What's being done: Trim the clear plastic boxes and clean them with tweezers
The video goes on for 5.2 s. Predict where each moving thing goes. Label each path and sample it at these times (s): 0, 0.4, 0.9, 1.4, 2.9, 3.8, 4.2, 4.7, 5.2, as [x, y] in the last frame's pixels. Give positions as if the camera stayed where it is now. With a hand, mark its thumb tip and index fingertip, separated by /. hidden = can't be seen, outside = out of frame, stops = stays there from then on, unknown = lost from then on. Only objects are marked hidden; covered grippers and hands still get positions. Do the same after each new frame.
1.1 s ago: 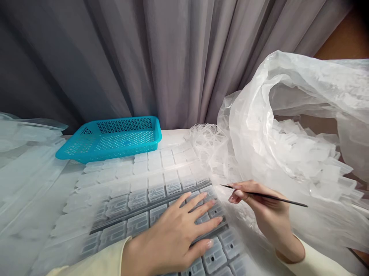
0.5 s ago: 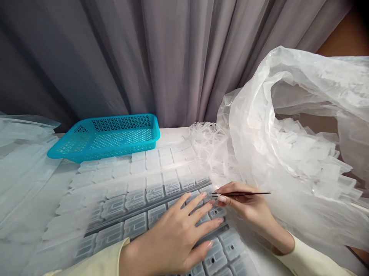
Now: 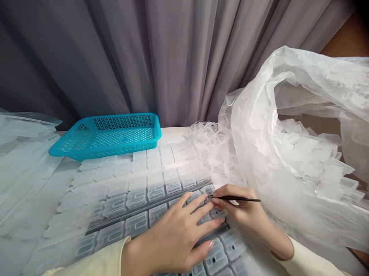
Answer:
black tweezers: [235, 198] [242, 199] [244, 210] [252, 194] [235, 186] [237, 239] [247, 214] [232, 192] [225, 204]
left hand: [214, 246]/[226, 220] [212, 247]/[223, 221] [214, 254]/[223, 222] [214, 259]/[222, 223] [216, 263]/[222, 223] [216, 268]/[225, 222] [214, 269]/[221, 226] outside/[230, 259] outside/[229, 261]
right hand: [214, 200]/[214, 203] [218, 198]/[216, 199] [223, 203]/[216, 206] [227, 191]/[224, 190] [219, 187]/[219, 193] [221, 220]/[207, 210] [232, 199]/[218, 197] [210, 206]/[209, 202] [203, 210]/[201, 210]

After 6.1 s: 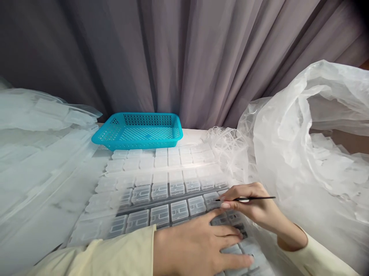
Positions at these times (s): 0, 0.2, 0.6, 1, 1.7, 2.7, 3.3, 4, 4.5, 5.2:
black tweezers: [246, 199] [244, 189] [240, 186] [243, 205] [252, 193] [260, 225] [250, 216] [250, 213] [260, 208] [276, 211]
left hand: outside/[254, 263] outside/[253, 263] outside/[252, 264] outside/[251, 264] outside/[254, 268] outside outside outside outside outside
right hand: [222, 205]/[223, 206] [223, 191]/[225, 196] [225, 184]/[225, 192] [222, 201]/[215, 203] [237, 185]/[226, 182] [231, 225]/[229, 224] [224, 218]/[226, 221] [231, 216]/[236, 223] [238, 211]/[238, 210] [243, 210]/[242, 205]

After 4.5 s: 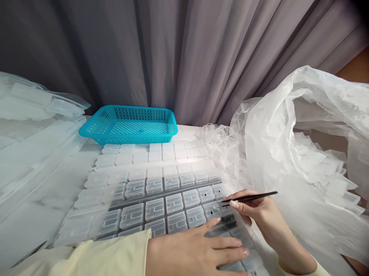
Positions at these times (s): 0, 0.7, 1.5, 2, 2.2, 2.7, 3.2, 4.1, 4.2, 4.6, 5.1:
black tweezers: [249, 198] [263, 199] [230, 216] [225, 212] [223, 207] [229, 220] [217, 251] [239, 202] [230, 195] [219, 192] [219, 189]
left hand: outside outside/[248, 275] outside outside outside outside [229, 275]/outside outside outside outside/[238, 274] outside/[237, 271]
right hand: [230, 201]/[230, 201] [234, 200]/[234, 197] [202, 216]/[206, 221] [200, 212]/[206, 219] [203, 207]/[208, 215] [202, 221]/[205, 221] [215, 254]/[195, 236] [214, 201]/[217, 199] [206, 196]/[210, 197] [198, 192]/[202, 196] [199, 189]/[203, 193]

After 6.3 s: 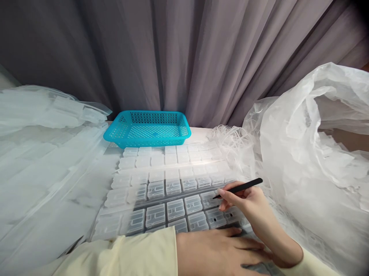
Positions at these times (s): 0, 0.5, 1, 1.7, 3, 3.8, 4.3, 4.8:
black tweezers: [239, 189] [239, 189] [234, 190] [236, 195] [276, 193] [221, 200] [217, 200] [216, 187]
left hand: outside outside outside outside outside/[262, 275] unknown
right hand: [218, 187]/[221, 194] [218, 187]/[222, 193] [213, 190]/[218, 196] [215, 200]/[218, 204] [247, 190]/[242, 192] [199, 207]/[199, 210] [198, 209]/[196, 214] [198, 196]/[204, 200]

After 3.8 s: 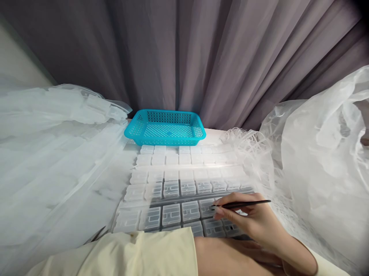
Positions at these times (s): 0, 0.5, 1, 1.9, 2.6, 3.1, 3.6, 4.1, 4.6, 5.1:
black tweezers: [241, 204] [236, 204] [235, 190] [255, 167] [240, 198] [240, 198] [240, 196] [235, 195] [235, 194] [228, 188]
right hand: [218, 208]/[216, 211] [215, 210]/[214, 215] [216, 197]/[221, 202] [242, 167]/[246, 177] [218, 201]/[221, 205] [218, 199]/[224, 207] [218, 196]/[224, 205] [215, 197]/[222, 207] [216, 195]/[213, 195] [211, 190]/[211, 194]

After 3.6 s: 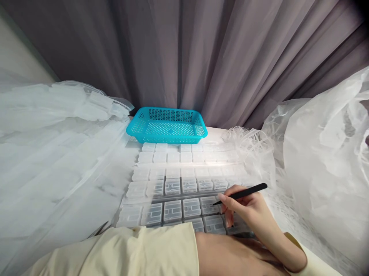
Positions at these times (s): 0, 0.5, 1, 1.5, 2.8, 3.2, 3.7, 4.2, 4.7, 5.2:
black tweezers: [240, 194] [236, 193] [236, 192] [229, 186] [225, 256] [282, 231] [247, 219] [254, 218] [252, 220] [250, 220]
left hand: outside outside outside outside outside/[267, 262] outside [309, 248]/[338, 263] [343, 253]/[351, 250] [364, 265]/[357, 250] [360, 261]/[356, 247]
right hand: [219, 194]/[224, 203] [216, 194]/[222, 204] [217, 193]/[214, 192] [212, 188]/[212, 191] [221, 226]/[215, 221] [269, 219]/[255, 206] [221, 215]/[217, 213] [226, 212]/[227, 221] [225, 214]/[223, 221] [224, 215]/[220, 222]

